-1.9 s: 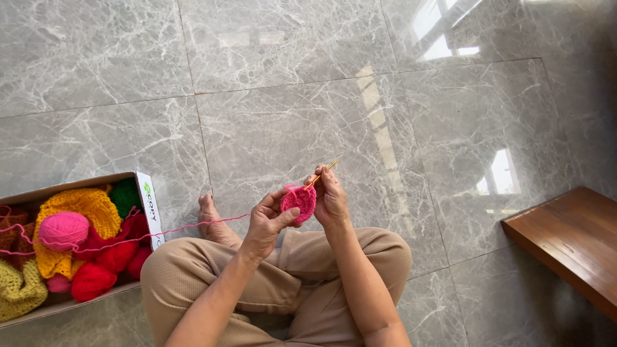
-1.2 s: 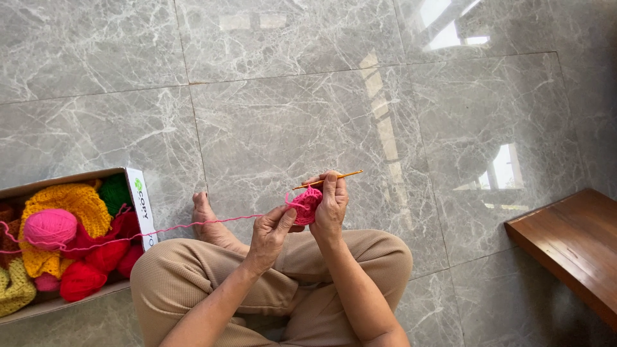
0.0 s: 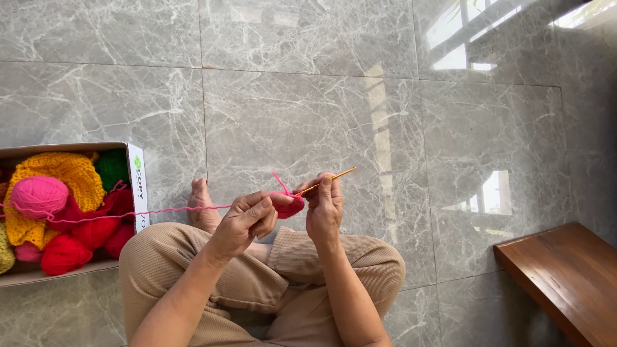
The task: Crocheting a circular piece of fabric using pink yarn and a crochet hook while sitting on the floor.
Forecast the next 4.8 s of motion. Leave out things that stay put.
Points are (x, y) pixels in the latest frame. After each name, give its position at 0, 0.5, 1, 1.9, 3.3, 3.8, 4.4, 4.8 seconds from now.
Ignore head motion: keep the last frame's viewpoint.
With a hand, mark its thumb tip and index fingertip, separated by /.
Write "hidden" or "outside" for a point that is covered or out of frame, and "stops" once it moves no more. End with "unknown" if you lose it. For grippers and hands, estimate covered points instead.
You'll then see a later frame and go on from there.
pink crocheted circle: (288, 205) (299, 203) (292, 215) (304, 206) (299, 234) (294, 225) (281, 223) (279, 229)
gold crochet hook: (325, 180) (345, 181) (333, 179) (349, 178) (338, 188) (343, 207) (308, 222) (314, 224)
left hand: (269, 198)/(285, 204) (243, 183)/(244, 184) (268, 193)/(282, 163) (227, 202)/(226, 195) (270, 198)/(253, 208) (306, 219)/(295, 176) (294, 214)/(278, 168) (296, 225)/(289, 177)
right hand: (331, 178)/(319, 181) (345, 179)/(334, 179) (331, 178)/(321, 182) (349, 175)/(338, 177) (336, 191)/(324, 195) (334, 201)/(325, 201) (300, 221)/(299, 214) (312, 225)/(303, 216)

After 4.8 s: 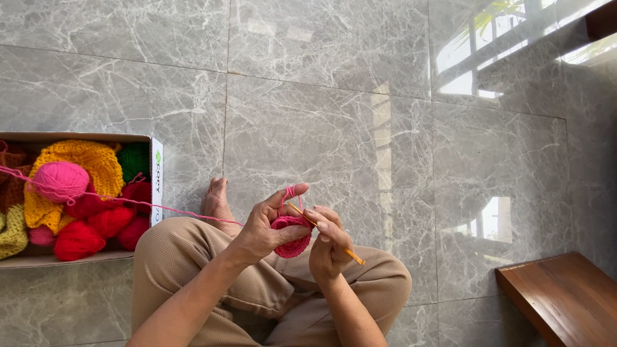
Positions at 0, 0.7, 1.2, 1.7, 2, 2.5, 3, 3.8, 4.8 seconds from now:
gold crochet hook: (328, 234) (330, 240) (331, 233) (343, 228) (343, 227) (334, 239) (315, 244) (326, 242) (328, 224)
left hand: (307, 234)/(303, 186) (298, 230)/(292, 188) (302, 240)/(307, 204) (299, 236)/(303, 207) (299, 234)/(303, 211) (302, 232)/(301, 207) (305, 233)/(294, 194) (301, 232)/(298, 203) (303, 236)/(290, 188)
right hand: (326, 235)/(317, 225) (318, 230)/(318, 229) (334, 238)/(326, 227) (348, 231)/(337, 224) (348, 231)/(338, 224) (334, 235)/(324, 231) (303, 243)/(304, 232) (323, 245)/(316, 230) (335, 226)/(323, 222)

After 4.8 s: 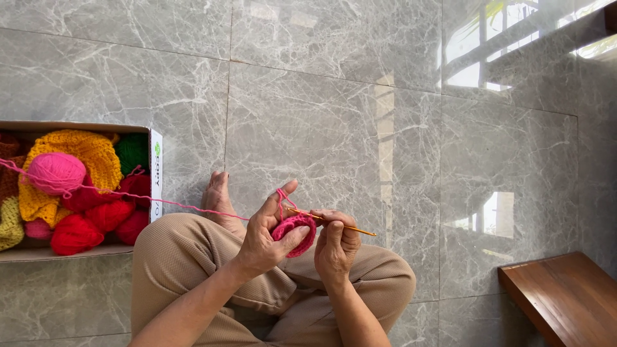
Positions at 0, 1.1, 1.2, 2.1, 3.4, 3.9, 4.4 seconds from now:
pink crocheted circle: (294, 235) (282, 238) (282, 239) (291, 236) (276, 229) (269, 235) (296, 233)
gold crochet hook: (331, 222) (345, 245) (346, 245) (334, 233) (337, 248) (343, 242) (326, 215)
left hand: (305, 233)/(292, 183) (292, 228)/(296, 178) (293, 229)/(299, 181) (304, 230)/(299, 183) (287, 225)/(292, 194) (275, 233)/(299, 204) (309, 231)/(296, 190)
right hand: (338, 224)/(325, 219) (341, 245)/(335, 237) (343, 246)/(338, 237) (333, 237)/(323, 230) (331, 244)/(329, 239) (343, 242)/(336, 240) (334, 214)/(320, 213)

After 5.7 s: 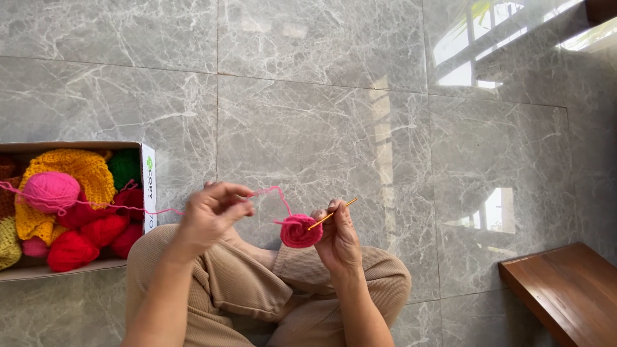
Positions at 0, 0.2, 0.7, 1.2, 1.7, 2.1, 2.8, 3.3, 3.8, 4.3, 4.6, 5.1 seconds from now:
pink crocheted circle: (300, 231) (304, 238) (291, 243) (286, 242) (285, 242) (282, 233) (275, 230) (261, 265) (247, 312) (249, 316) (256, 315) (311, 302)
gold crochet hook: (333, 213) (334, 213) (320, 216) (319, 216) (337, 216) (317, 218) (286, 222) (295, 262) (308, 325) (300, 327) (286, 314) (300, 265)
left hand: (249, 203)/(249, 191) (187, 174)/(168, 145) (304, 242)/(297, 200) (303, 231)/(301, 224) (296, 228)/(298, 222) (292, 220)/(293, 217) (284, 228)/(285, 226) (272, 254)/(274, 237) (254, 291)/(266, 281) (255, 296)/(265, 284) (267, 302)/(271, 291) (247, 316)/(251, 315)
right hand: (345, 207)/(333, 209) (345, 206)/(335, 209) (334, 212)/(322, 212) (333, 213)/(322, 212) (346, 214)/(334, 213) (320, 214)/(312, 214) (296, 220)/(293, 220) (346, 250)/(326, 251) (302, 313)/(292, 310) (295, 317)/(285, 310) (277, 311)/(270, 299) (314, 255)/(299, 259)

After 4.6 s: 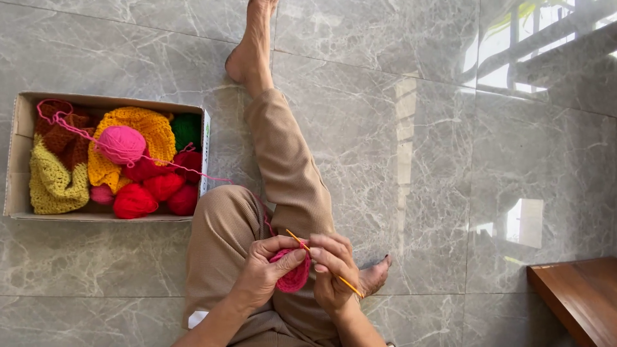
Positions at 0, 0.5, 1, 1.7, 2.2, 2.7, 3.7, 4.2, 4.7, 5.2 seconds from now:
pink crocheted circle: (290, 270) (337, 268) (220, 267) (207, 280) (214, 282) (210, 272) (208, 289) stops
gold crochet hook: (325, 263) (332, 231) (222, 292) (170, 267) (186, 264) (173, 265) (139, 314) stops
pink thread snips: hidden hidden hidden hidden (49, 124) (100, 154) (217, 223) (251, 225) (253, 225) (263, 245)
clear plastic sleeve: hidden hidden hidden hidden (46, 124) (89, 152) (196, 219) (245, 228) (247, 230) (257, 249)
left hand: (302, 258)/(306, 249) (284, 268)/(286, 269) (142, 255)/(142, 249) (61, 137)/(54, 122) (44, 141)/(52, 147) (59, 140)/(63, 134) (175, 218)/(191, 211) (241, 232)/(242, 227) (258, 237)/(275, 239) (264, 257)/(262, 264)
right hand: (314, 263)/(309, 252) (345, 225)/(331, 227) (235, 241)/(228, 240) (215, 272)/(207, 264) (223, 271)/(213, 266) (218, 271)/(207, 268) (234, 240)/(231, 224) (258, 248)/(261, 235) (266, 247)/(270, 238) (272, 237)/(266, 235)

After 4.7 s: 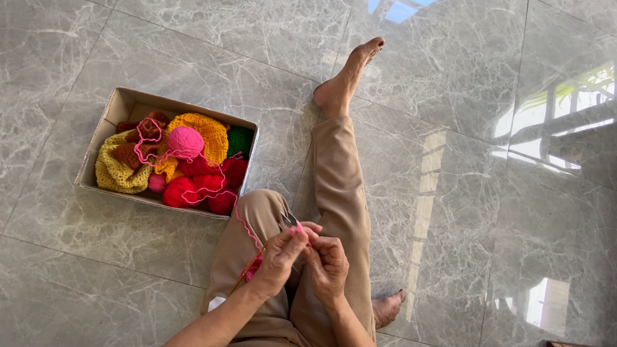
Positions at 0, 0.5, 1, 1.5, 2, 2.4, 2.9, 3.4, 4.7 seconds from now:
pink thread snips: (297, 227) (301, 248) (303, 245) (312, 239) (294, 249) (340, 231) (325, 244) (316, 264) (258, 260)
clear plastic sleeve: (294, 228) (298, 249) (298, 246) (290, 252) (271, 262) (226, 225) (169, 176) (110, 126) (110, 126)
left hand: (304, 237)/(318, 243) (300, 260)/(297, 267) (303, 259)/(295, 266) (290, 261)/(292, 270) (280, 272)/(287, 269) (227, 249)/(233, 239) (102, 154)/(101, 124) (230, 244)/(238, 230) (234, 251)/(242, 251)
right hand: (304, 251)/(311, 243) (312, 242)/(307, 239) (320, 239)/(317, 237) (339, 230)/(335, 230) (320, 237)/(316, 237) (364, 226)/(357, 223) (341, 225)/(335, 223) (315, 241)/(310, 236) (255, 262)/(260, 256)

